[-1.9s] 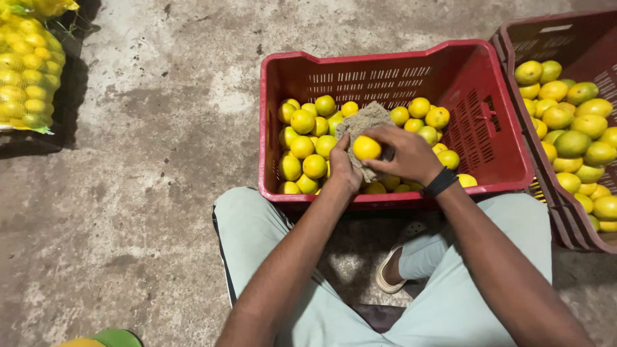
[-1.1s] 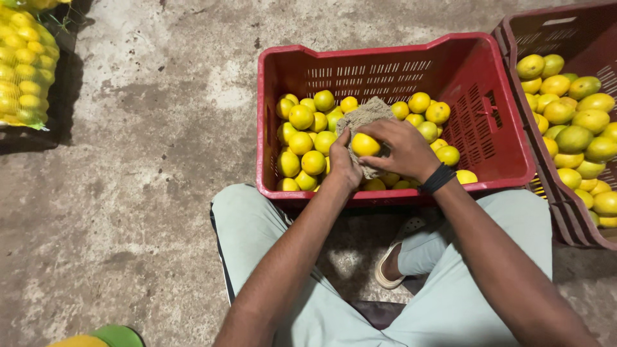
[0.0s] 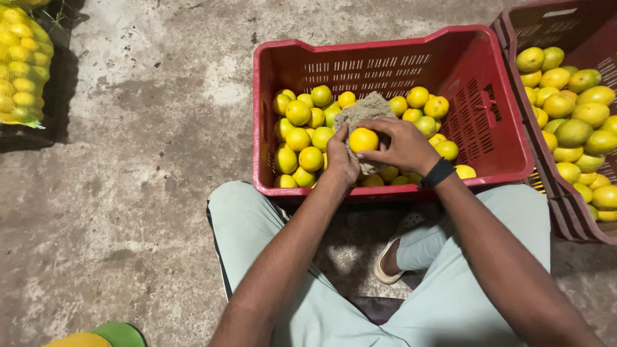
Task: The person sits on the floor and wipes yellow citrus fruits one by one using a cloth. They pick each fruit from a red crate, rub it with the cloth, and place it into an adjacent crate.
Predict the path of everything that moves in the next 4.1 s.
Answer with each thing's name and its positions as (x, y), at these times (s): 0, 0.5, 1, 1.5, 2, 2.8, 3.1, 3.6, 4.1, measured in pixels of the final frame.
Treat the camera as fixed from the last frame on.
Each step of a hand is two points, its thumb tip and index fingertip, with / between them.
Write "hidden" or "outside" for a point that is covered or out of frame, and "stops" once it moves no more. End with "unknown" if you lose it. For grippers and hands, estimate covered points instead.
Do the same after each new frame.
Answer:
grey-beige cloth: (362, 117) (357, 115) (353, 127) (356, 116) (356, 115) (356, 115) (355, 113) (354, 116) (362, 131)
yellow citrus fruit: (363, 141) (366, 128) (370, 121) (360, 140) (359, 138) (360, 139) (359, 136) (361, 135) (392, 113)
right hand: (360, 156)/(358, 125) (364, 147)/(369, 112) (365, 142)/(370, 110) (360, 151)/(357, 122) (356, 154)/(356, 122) (357, 157)/(354, 123) (357, 153)/(356, 120) (358, 151)/(357, 119) (387, 130)/(393, 100)

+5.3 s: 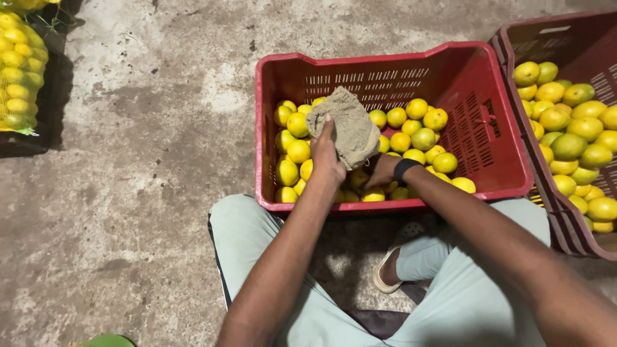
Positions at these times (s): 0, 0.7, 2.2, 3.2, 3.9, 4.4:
grey-beige cloth: (345, 126) (361, 142) (355, 137) stops
yellow-green citrus fruit: hidden (379, 150) (367, 155) (359, 162) (370, 149) (365, 150)
left hand: (329, 118)/(331, 120) (351, 140)/(369, 135) (342, 140)/(361, 134) (339, 143)/(364, 144) (342, 144)/(360, 137) (339, 141)/(357, 134)
right hand: (364, 190)/(371, 179) (374, 167)/(373, 139) (367, 171)/(365, 139) (365, 177)/(360, 151) (367, 170)/(366, 136) (361, 167)/(362, 135)

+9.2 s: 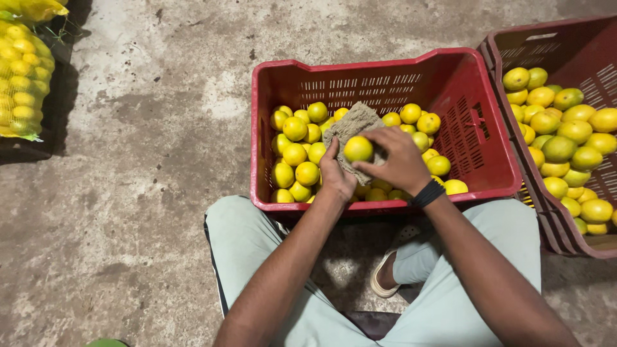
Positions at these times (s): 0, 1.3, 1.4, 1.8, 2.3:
yellow-green citrus fruit: (359, 149) (354, 164) (356, 159) (360, 155) (361, 156)
right hand: (354, 166)/(363, 135) (356, 180)/(347, 150) (357, 172)/(354, 141) stops

